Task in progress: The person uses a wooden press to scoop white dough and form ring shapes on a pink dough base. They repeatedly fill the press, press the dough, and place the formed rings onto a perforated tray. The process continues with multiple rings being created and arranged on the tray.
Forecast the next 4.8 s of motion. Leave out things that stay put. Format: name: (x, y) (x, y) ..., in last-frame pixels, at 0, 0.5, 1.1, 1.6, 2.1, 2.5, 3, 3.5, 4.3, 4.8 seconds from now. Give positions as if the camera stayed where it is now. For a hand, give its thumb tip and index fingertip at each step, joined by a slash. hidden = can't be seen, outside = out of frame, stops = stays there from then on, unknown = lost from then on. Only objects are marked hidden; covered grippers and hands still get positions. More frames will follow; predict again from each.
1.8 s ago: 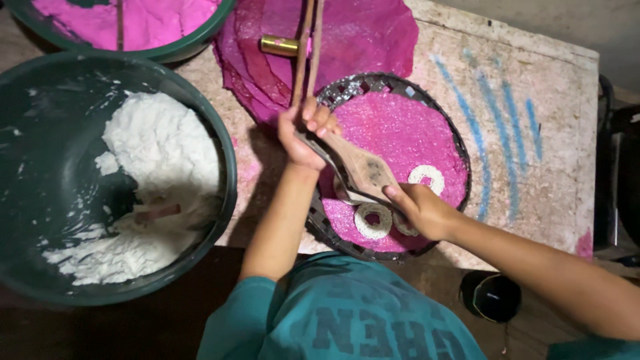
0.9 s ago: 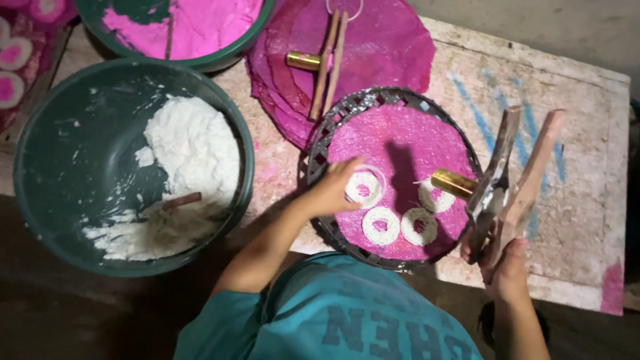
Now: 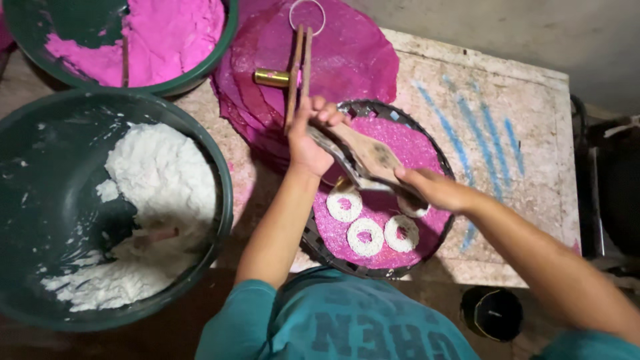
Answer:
wooden dough press with brass nozzle: (372, 164) (351, 158) (338, 149) (415, 144) (485, 207) (489, 247) outside outside outside outside
thin white plastic ring: hidden hidden (338, 169) (338, 169) (344, 165) (382, 195) (365, 189) stops
wooden dough spatula: (157, 235) (157, 235) (157, 235) (157, 235) (157, 235) (157, 235) (157, 235) (157, 235) (109, 235) (115, 182)
left hand: (300, 96)/(317, 109) (275, 110)/(289, 125) (265, 99)/(282, 116) (331, 132)/(328, 119) (361, 185)/(342, 140) (428, 255)/(451, 207) outside/(418, 355) outside/(156, 318) outside outside
right hand: (399, 170)/(400, 201) (371, 162)/(387, 185) (361, 157)/(368, 166) (441, 158)/(440, 176) (498, 237)/(457, 240) (491, 292)/(475, 280) outside/(457, 346) outside/(285, 332) (128, 246)/(112, 232) (109, 207)/(93, 186)

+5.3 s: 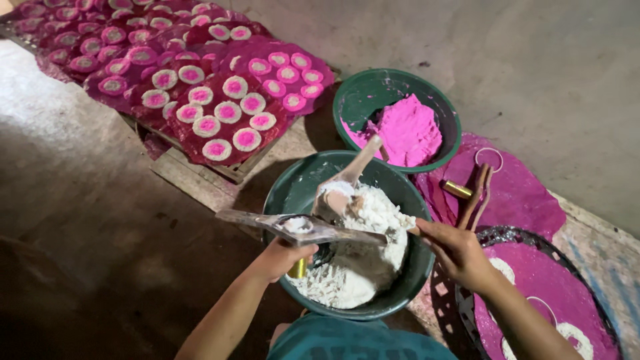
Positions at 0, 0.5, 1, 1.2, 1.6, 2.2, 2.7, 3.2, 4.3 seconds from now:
wooden dough press with brass nozzle: (315, 220) (286, 202) (321, 232) (309, 221) (314, 224) (296, 200) (300, 189) (294, 213) (328, 200)
wooden dough spatula: (410, 228) (392, 250) (371, 243) (352, 233) (344, 227) (326, 213) (333, 225) (374, 174) (355, 196)
left hand: (316, 248)/(318, 240) (303, 215)/(302, 192) (326, 250)/(334, 224) (317, 240)/(319, 223) (328, 247)/(326, 214) (314, 200)/(291, 174) (312, 191)/(282, 162) (290, 241)/(295, 228) (337, 237)/(330, 198)
right hand: (426, 240)/(418, 220) (401, 258)/(386, 246) (368, 262)/(355, 245) (402, 253)/(386, 233) (372, 239)/(365, 230) (359, 244)/(338, 211) (350, 242)/(344, 223) (404, 191)/(393, 169) (366, 220)/(361, 200)

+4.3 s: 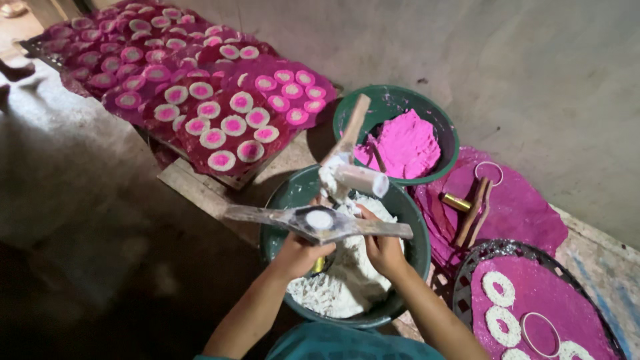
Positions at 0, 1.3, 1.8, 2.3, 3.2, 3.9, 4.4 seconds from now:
wooden dough press with brass nozzle: (325, 208) (346, 296) (469, 288) outside outside (615, 327) (607, 323)
thin white plastic ring: (541, 334) (541, 334) (541, 334) (556, 326) (564, 337) stops
wooden dough spatula: (352, 205) (415, 267) stops
left hand: (333, 244)/(328, 206) (355, 326)/(366, 303) (448, 294)/(453, 261) (561, 342)/(574, 336) (574, 258)/(597, 273) (535, 254)/(550, 263) (541, 248)/(549, 257)
right hand: (363, 229)/(358, 209) (371, 315)/(381, 271) outside/(472, 345) outside outside outside (639, 347)/outside

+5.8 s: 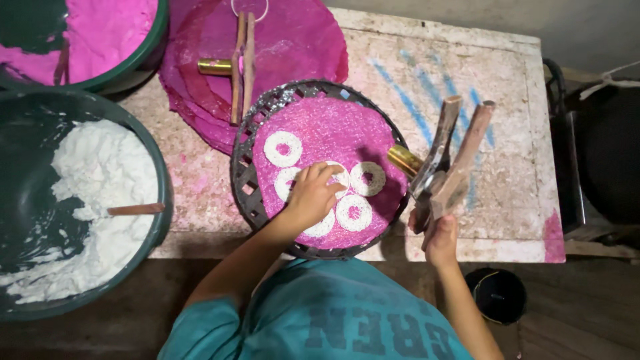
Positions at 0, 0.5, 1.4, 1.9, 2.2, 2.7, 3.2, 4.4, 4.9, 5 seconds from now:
wooden dough press with brass nozzle: (440, 182) (449, 190) (442, 193) (445, 177) (435, 176) (424, 181) (319, 151) (315, 151) (330, 143) (331, 138)
thin white plastic ring: (332, 180) (334, 180) (313, 134) (313, 134) (294, 160) (307, 168) stops
left hand: (334, 197)/(347, 187) (335, 204)/(334, 155) (246, 160)/(246, 143) (257, 193)/(244, 175) (276, 153)/(272, 142) (293, 155)/(287, 148) (246, 105)/(262, 119) (251, 111)/(260, 124) (289, 140)/(298, 143) (287, 139)/(306, 154)
right hand: (451, 219)/(416, 210) (470, 221)/(414, 228) (438, 226)/(425, 256) (465, 201)/(412, 219) (460, 205)/(402, 217) (453, 204)/(387, 212) (346, 157)/(359, 184) (332, 155)/(350, 168) (354, 149)/(364, 162) (356, 147)/(365, 162)

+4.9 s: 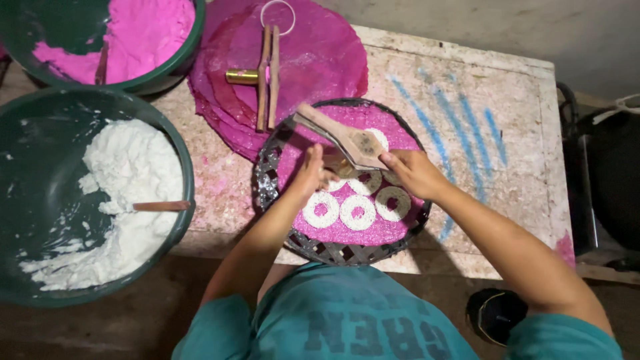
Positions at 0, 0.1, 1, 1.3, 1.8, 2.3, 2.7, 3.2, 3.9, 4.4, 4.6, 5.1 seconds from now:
wooden dough press with brass nozzle: (358, 147) (359, 142) (427, 169) (449, 180) (470, 179) (391, 195) (228, 328) outside outside (5, 268) (2, 269) outside
thin white plastic ring: (328, 173) (328, 173) (328, 173) (330, 174) (342, 109) (312, 122) stops
left hand: (317, 143)/(323, 147) (314, 142)/(329, 158) (338, 196)/(341, 170) (342, 194)/(320, 150) (381, 158)/(369, 100) (392, 275)/(395, 209) (277, 335)/(282, 326) outside/(48, 357) outside/(4, 299) (8, 311)/(20, 301) (6, 304)/(26, 295) outside
right hand: (383, 154)/(390, 168) (383, 152)/(391, 169) (446, 196)/(417, 212) (463, 210)/(431, 221) (477, 209)/(437, 220) (408, 215)/(393, 254) (291, 338)/(296, 282) outside outside outside outside outside

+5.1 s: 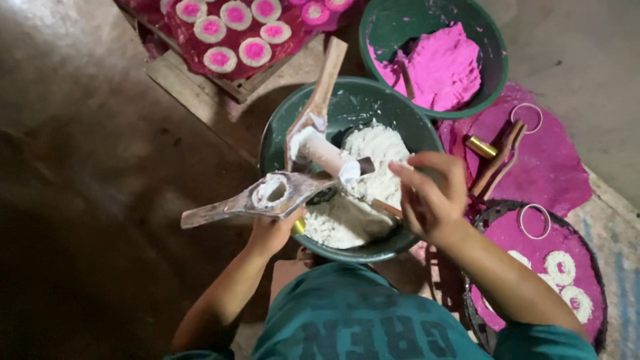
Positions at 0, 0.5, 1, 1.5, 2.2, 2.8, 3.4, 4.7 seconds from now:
wooden dough press with brass nozzle: (290, 180) (304, 184) (274, 184) (272, 193) (278, 194) (282, 189) (321, 192) (319, 183)
wooden dough spatula: (385, 209) (385, 209) (385, 209) (385, 209) (371, 201) (340, 236) (372, 186) (384, 197)
left hand: (301, 210)/(301, 199) (312, 212)/(312, 202) (293, 211)/(293, 201) (294, 214)/(292, 197) (306, 198)/(298, 182) (311, 195)/(298, 174) (332, 202)/(327, 171) (326, 202)/(336, 171)
right hand: (396, 194)/(387, 173) (362, 190)/(365, 195) (490, 194)/(485, 194) (451, 233)/(435, 210) (401, 210)/(388, 200) (362, 251)/(346, 235) (400, 200)/(387, 191) (369, 214)/(367, 202)

